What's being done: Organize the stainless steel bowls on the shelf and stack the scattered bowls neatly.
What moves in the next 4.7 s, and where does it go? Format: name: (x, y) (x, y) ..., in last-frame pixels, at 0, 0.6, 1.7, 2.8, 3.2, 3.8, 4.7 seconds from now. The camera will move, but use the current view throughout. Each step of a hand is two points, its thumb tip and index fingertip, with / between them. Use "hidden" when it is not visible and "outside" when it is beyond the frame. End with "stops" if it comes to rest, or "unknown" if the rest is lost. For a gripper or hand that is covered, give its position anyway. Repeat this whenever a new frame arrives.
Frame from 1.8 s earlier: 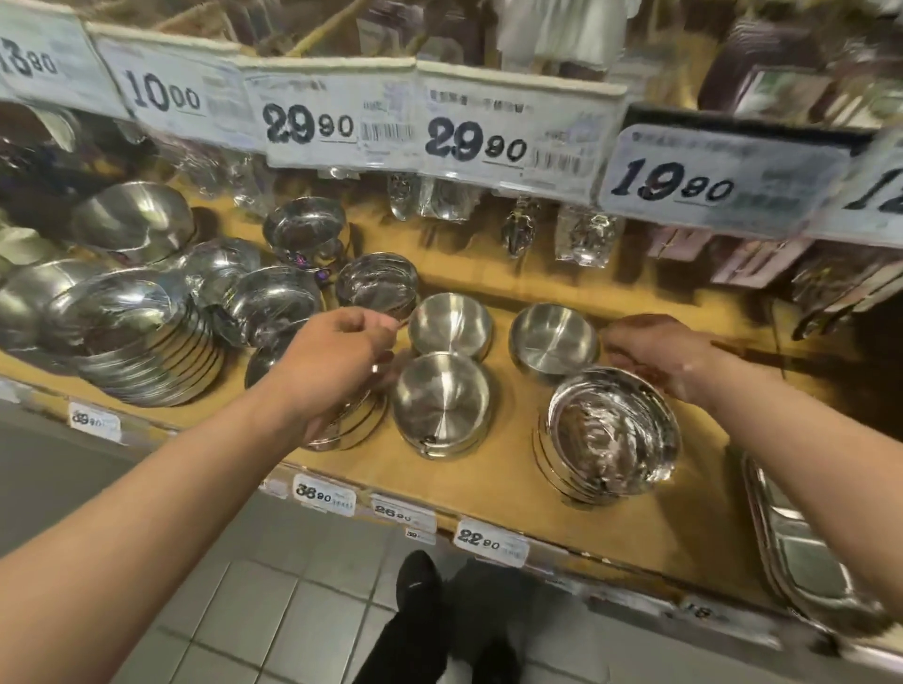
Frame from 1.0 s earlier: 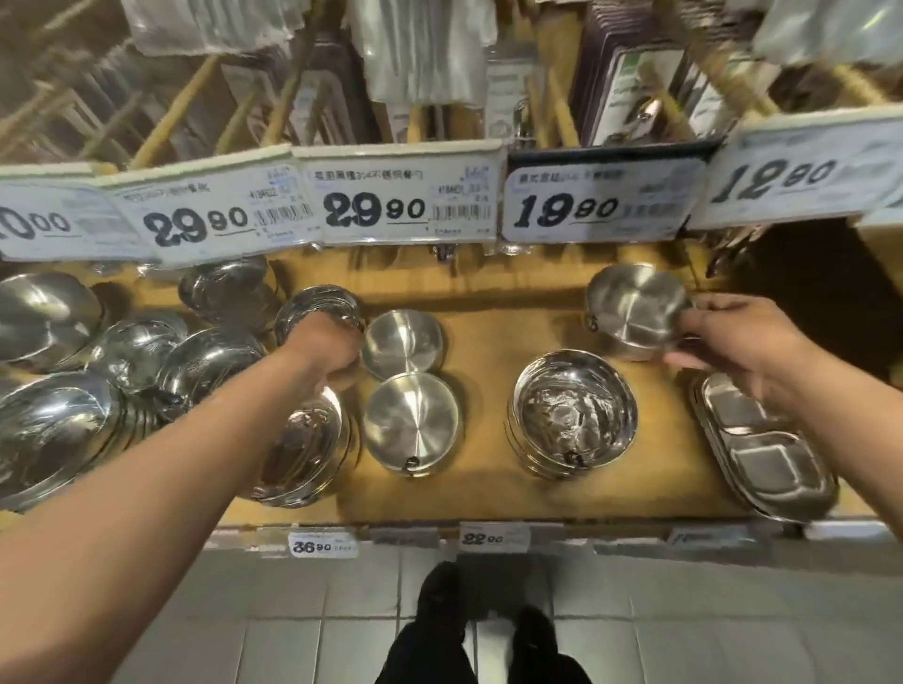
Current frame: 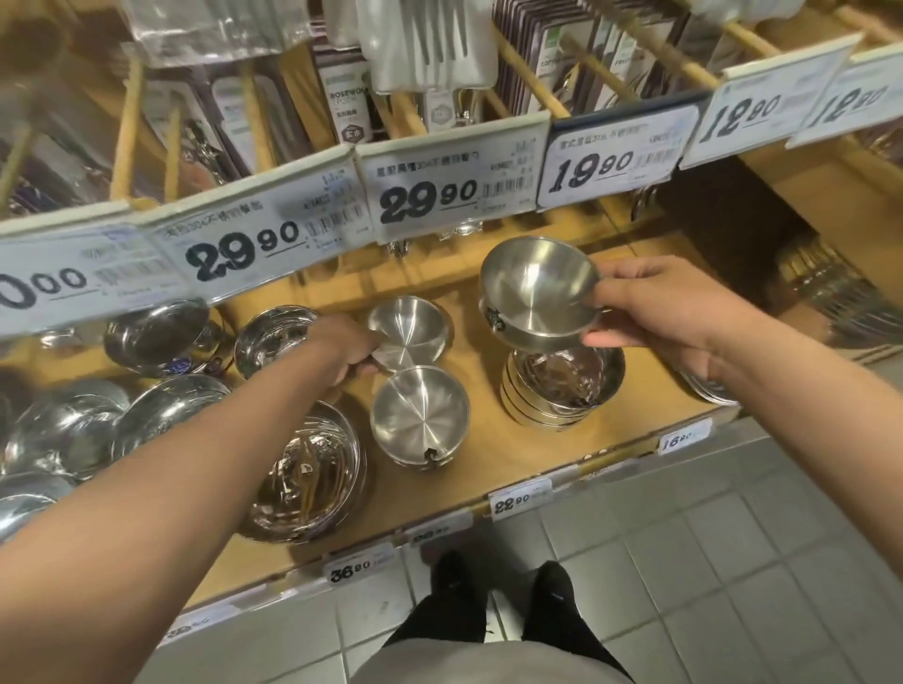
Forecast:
small brushed steel bowl: (539, 292) (473, 377) (415, 408) (422, 433) hidden hidden hidden
small brushed steel bowl: (408, 333) (331, 371) (292, 398) (396, 387) (410, 400) stops
left hand: (376, 351)/(368, 353) (305, 361)/(304, 377) (271, 400)/(265, 396) (342, 387)/(347, 384) (365, 391)/(366, 391) (361, 388)/(366, 376) (359, 390)/(370, 402)
right hand: (582, 305)/(564, 290) (520, 358)/(505, 347) (434, 369)/(419, 369) (436, 325)/(435, 344) (453, 382)/(453, 381) (454, 382)/(451, 378) (449, 376)/(449, 386)

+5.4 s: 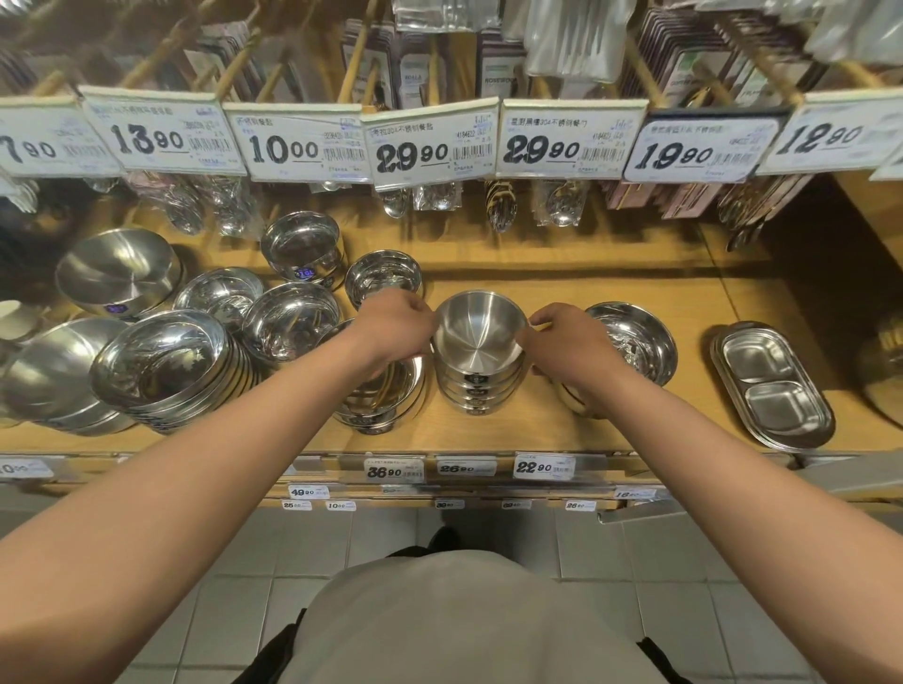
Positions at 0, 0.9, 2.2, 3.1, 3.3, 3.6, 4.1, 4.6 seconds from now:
large brushed steel bowl: (119, 271) (119, 271) (119, 271) (119, 271) (119, 271) (119, 271) (130, 278) (92, 270)
left hand: (435, 313)/(435, 328) (229, 411)/(244, 399) outside outside/(11, 314) (21, 281)/(36, 276) (52, 265)/(63, 277) (76, 280)/(85, 280) (44, 270)/(45, 275)
right hand: (519, 329)/(523, 330) (571, 381)/(557, 364) (177, 378)/(177, 368) (224, 364)/(224, 354) (226, 342)/(222, 331) (191, 314)/(183, 304) (197, 347)/(186, 334) (175, 336)/(165, 321)

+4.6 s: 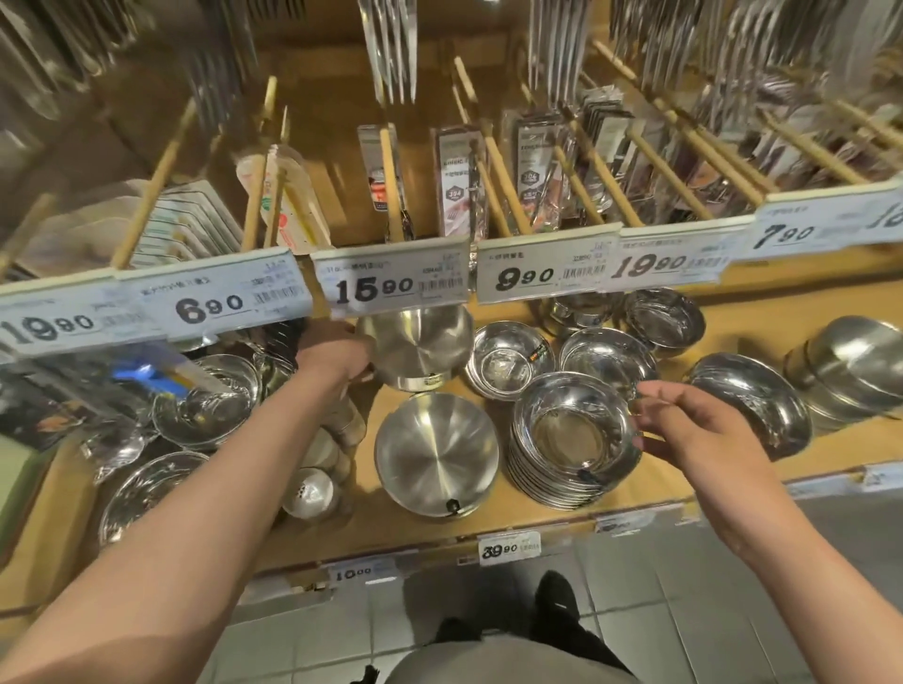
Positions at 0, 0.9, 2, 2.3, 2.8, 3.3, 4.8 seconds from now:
large brushed steel bowl: (415, 343) (427, 429) (439, 445) (439, 443) (438, 442) (441, 443) (455, 447)
left hand: (364, 349)/(369, 354) (360, 461)/(369, 447) (369, 462)/(385, 448) (369, 451)/(375, 421) (368, 445)/(372, 420) (379, 446)/(378, 426) (373, 367)/(382, 374)
right hand: (649, 401)/(634, 387) (481, 458)/(473, 425) (494, 505)/(481, 470) (491, 505)/(481, 467) (488, 501)/(478, 458) (494, 504)/(479, 471) (596, 328)/(589, 326)

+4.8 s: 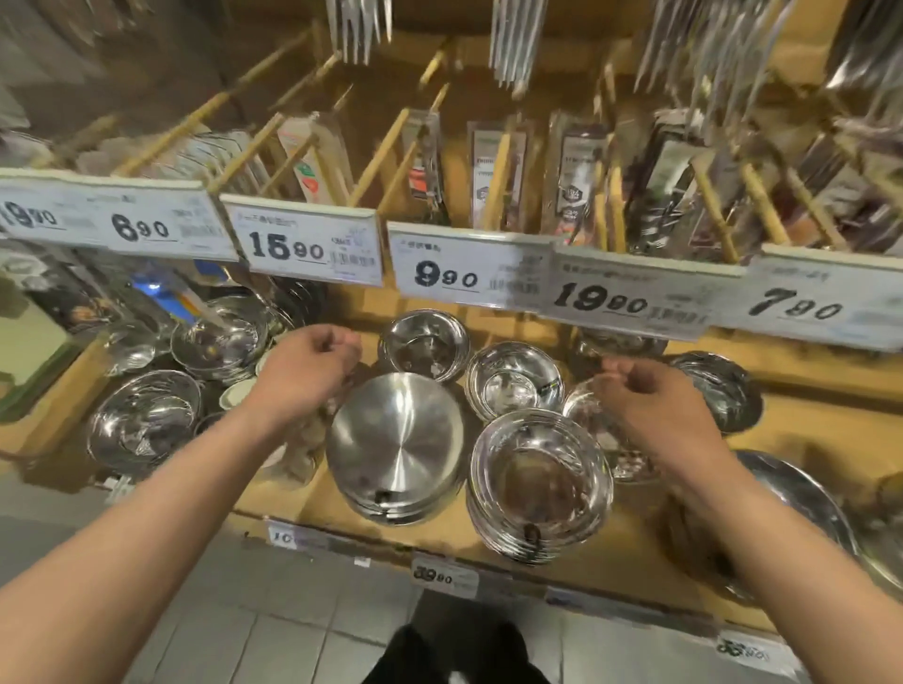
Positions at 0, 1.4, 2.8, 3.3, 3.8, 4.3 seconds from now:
polished wide-rimmed steel bowl: (425, 346) (411, 322) (400, 349) (482, 395) (674, 462) (877, 502)
polished wide-rimmed steel bowl: (515, 382) (515, 382) (543, 345) (706, 395) outside outside
left hand: (354, 346)/(361, 355) (379, 337)/(376, 338) (333, 360)/(351, 360) (417, 399)/(428, 391) (614, 449)/(608, 442) (808, 507)/(802, 518)
right hand: (596, 373)/(591, 369) (573, 360)/(566, 359) (579, 346)/(595, 361) (757, 438)/(773, 448) outside outside

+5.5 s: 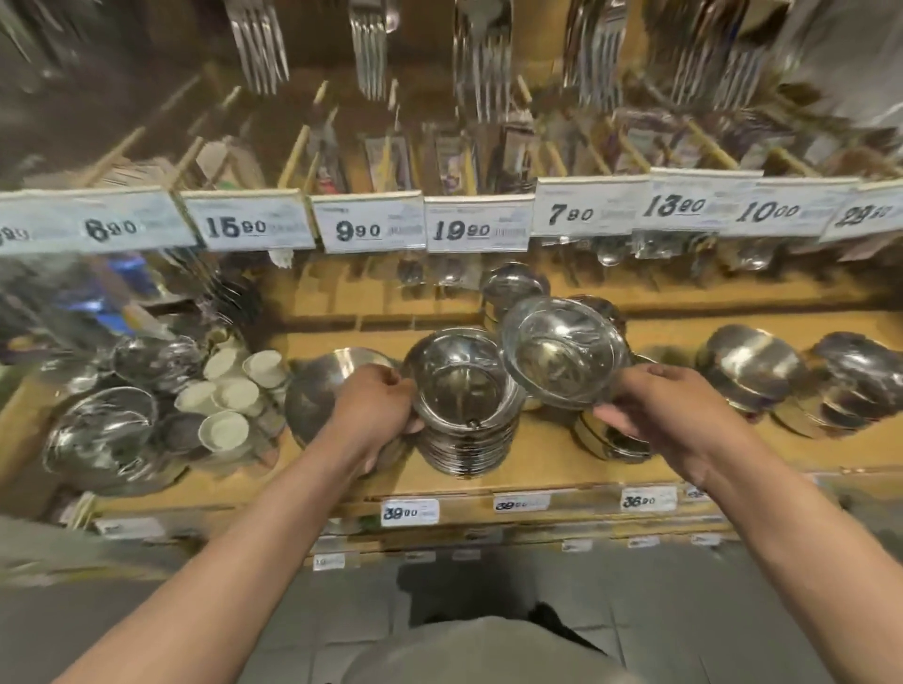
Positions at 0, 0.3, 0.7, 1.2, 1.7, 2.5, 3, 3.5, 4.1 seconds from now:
polished wide-rimmed steel bowl: (463, 379) (467, 377) (468, 388) (461, 388) (450, 395) hidden hidden hidden hidden
polished wide-rimmed steel bowl: (563, 351) (569, 336) (555, 348) (543, 358) (511, 364) (467, 383) stops
left hand: (409, 387)/(421, 397) (415, 386)/(426, 390) (412, 381)/(426, 386) (408, 395)/(415, 391) (424, 357)/(418, 352) (412, 395)/(413, 403) (418, 374)/(420, 363) (415, 352)/(434, 345) (410, 356)/(424, 347)
right hand: (599, 387)/(591, 385) (598, 367)/(596, 369) (589, 380)/(582, 374) (574, 388)/(572, 385) (546, 390)/(544, 388) (521, 390)/(517, 381) (520, 384)/(520, 377) (563, 337)/(566, 339) (560, 345)/(564, 342)

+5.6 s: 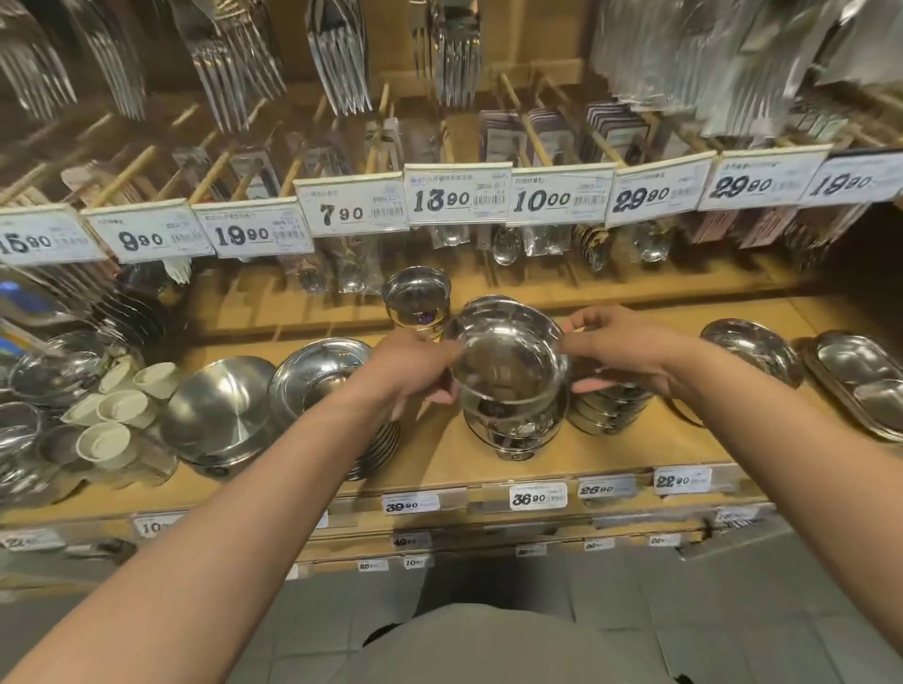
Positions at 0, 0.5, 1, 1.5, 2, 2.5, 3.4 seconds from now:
deep polished steel bowl: (508, 362) (510, 371) (519, 382) (489, 382) stops
stack of deep polished steel bowls: (515, 424) (515, 424) (515, 424) (491, 436) stops
left hand: (462, 355)/(459, 369) (463, 379)/(465, 392) (476, 377)/(479, 395) (444, 385)/(443, 398) (444, 405)/(442, 415) (431, 370)/(452, 399) (436, 370)/(455, 391)
right hand: (550, 353)/(550, 343) (551, 375)/(552, 377) (562, 391)/(566, 414) (526, 399)/(523, 415) (526, 392)/(522, 398) (523, 365)/(514, 387) (531, 365)/(517, 381)

